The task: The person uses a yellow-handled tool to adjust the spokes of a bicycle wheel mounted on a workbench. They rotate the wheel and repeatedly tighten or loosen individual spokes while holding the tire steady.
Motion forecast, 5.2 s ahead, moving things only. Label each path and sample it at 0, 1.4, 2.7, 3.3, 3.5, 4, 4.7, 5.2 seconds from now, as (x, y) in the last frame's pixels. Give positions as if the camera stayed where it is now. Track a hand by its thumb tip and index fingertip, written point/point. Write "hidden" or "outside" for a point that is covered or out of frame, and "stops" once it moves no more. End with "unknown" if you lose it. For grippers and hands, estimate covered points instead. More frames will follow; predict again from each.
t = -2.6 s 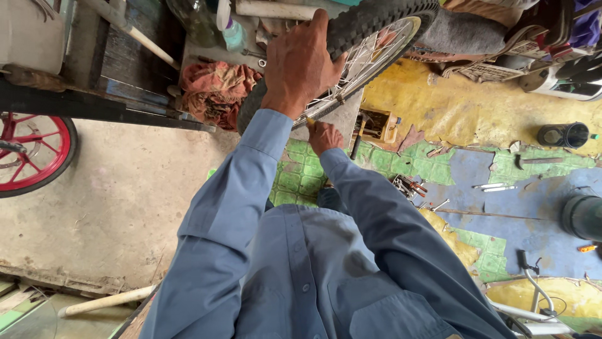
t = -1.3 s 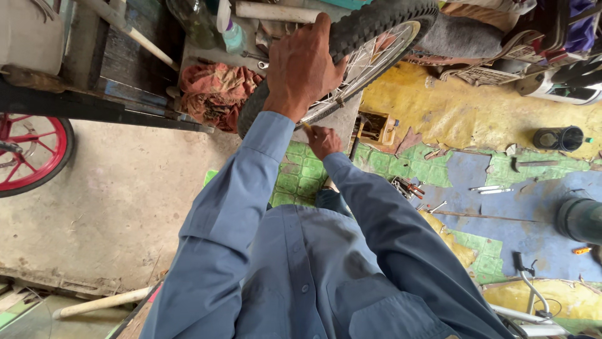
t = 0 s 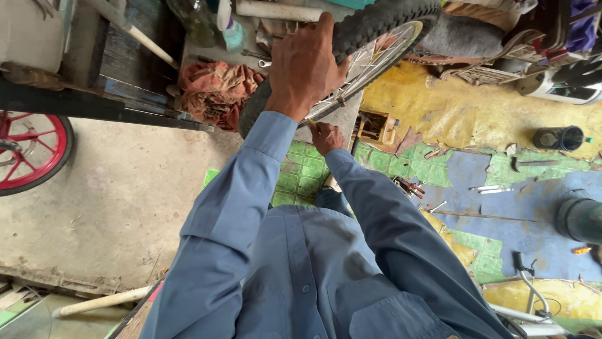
small yellow-handled tool: (312, 125) (303, 128) (302, 129) (300, 131) (299, 131) (300, 133) hidden hidden
right hand: (305, 119)/(308, 125) (299, 122)/(303, 131) (298, 122)/(305, 131) (297, 126)/(300, 133) (296, 125)/(300, 134) (297, 124)/(293, 143) stops

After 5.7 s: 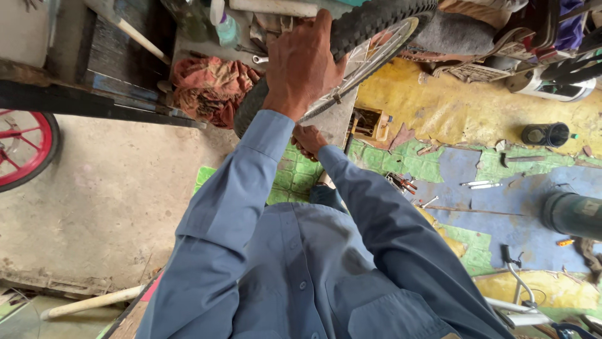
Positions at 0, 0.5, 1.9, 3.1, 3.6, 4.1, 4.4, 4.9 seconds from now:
small yellow-handled tool: hidden (304, 132) hidden (316, 116) (312, 113) stops
right hand: (288, 119)/(290, 140) (302, 121)/(302, 144) (304, 110)/(303, 125) (315, 109)/(314, 115) (310, 108)/(313, 118) (302, 104)/(312, 117) (300, 105)/(307, 112) (302, 106)/(305, 99)

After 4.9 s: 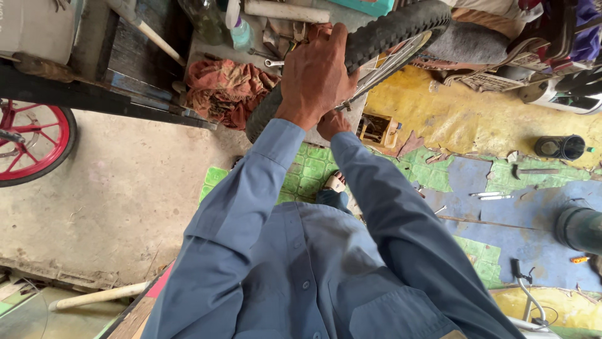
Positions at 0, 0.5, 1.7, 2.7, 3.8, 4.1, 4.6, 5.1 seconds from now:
left hand: (358, 68)/(338, 33) (356, 65)/(337, 33) (353, 65)/(335, 30) (354, 69)/(335, 40) (355, 66)/(336, 38) (355, 67)/(336, 36) (355, 66)/(334, 35) (349, 59)/(330, 19)
right hand: (316, 112)/(319, 105) (318, 110)/(320, 120) (322, 109)/(315, 127) (316, 115)/(314, 119) (323, 108)/(328, 120) (320, 114)/(323, 124) (320, 116)/(320, 125) (319, 121)/(318, 124)

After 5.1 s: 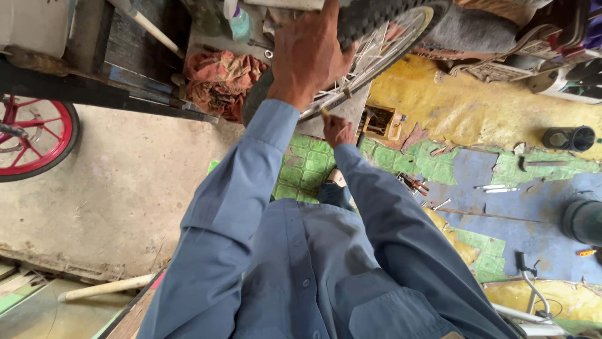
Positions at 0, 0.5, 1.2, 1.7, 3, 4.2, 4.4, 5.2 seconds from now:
spoked bicycle wheel with knobby black tire: (346, 53) (342, 52) (344, 52) (345, 52) (361, 57) (363, 45) (357, 44) (361, 50)
small yellow-handled tool: (325, 115) (326, 119) (321, 115) (321, 118) (332, 109) (311, 124) (313, 124) (328, 132)
left hand: (351, 43)/outside (348, 34)/outside (352, 35)/outside (351, 40)/outside (373, 70)/(353, 20) (359, 26)/outside (353, 16)/outside (352, 20)/outside
right hand: (321, 109)/(321, 112) (320, 110)/(322, 114) (320, 106)/(315, 129) (319, 104)/(318, 120) (328, 100)/(335, 109) (308, 117)/(309, 116) (310, 118)/(311, 114) (325, 124)/(320, 121)

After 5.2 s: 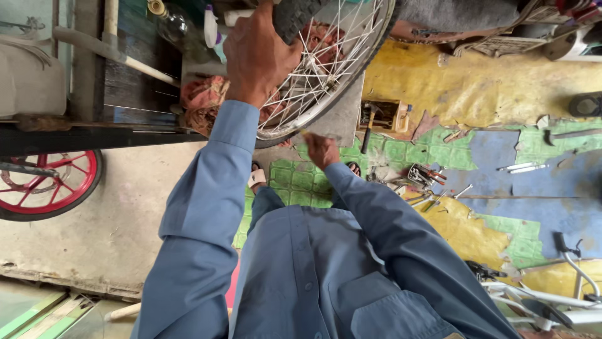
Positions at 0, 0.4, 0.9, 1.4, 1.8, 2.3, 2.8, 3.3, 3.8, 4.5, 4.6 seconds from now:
spoked bicycle wheel with knobby black tire: (312, 60) (312, 59) (309, 64) (307, 70) (311, 71) (317, 70) (321, 64) (319, 71) (336, 109) (322, 78) (323, 63)
small yellow-handled tool: (307, 136) (307, 139) (306, 142) (304, 133) (300, 136) (301, 135) (375, 113) (388, 55) (385, 69) (382, 89) (365, 119)
left hand: (298, 36)/(277, 4) (301, 37)/(280, 13) (301, 40)/(280, 12) (302, 50)/(279, 19) (307, 63)/(286, 42) (312, 68)/(288, 39) (315, 73)/(296, 31) (309, 101)/(285, 71) (324, 166)/(305, 147) (313, 110)/(290, 75) (319, 95)/(293, 69)
right hand: (302, 129)/(299, 127) (301, 132)/(301, 131) (302, 138)/(301, 134) (299, 126)/(300, 129) (295, 131)/(295, 135) (295, 129)/(299, 139) (364, 103)/(361, 102) (369, 43)/(363, 57) (375, 31)/(367, 43) (382, 76)/(379, 79) (360, 114)/(359, 115)

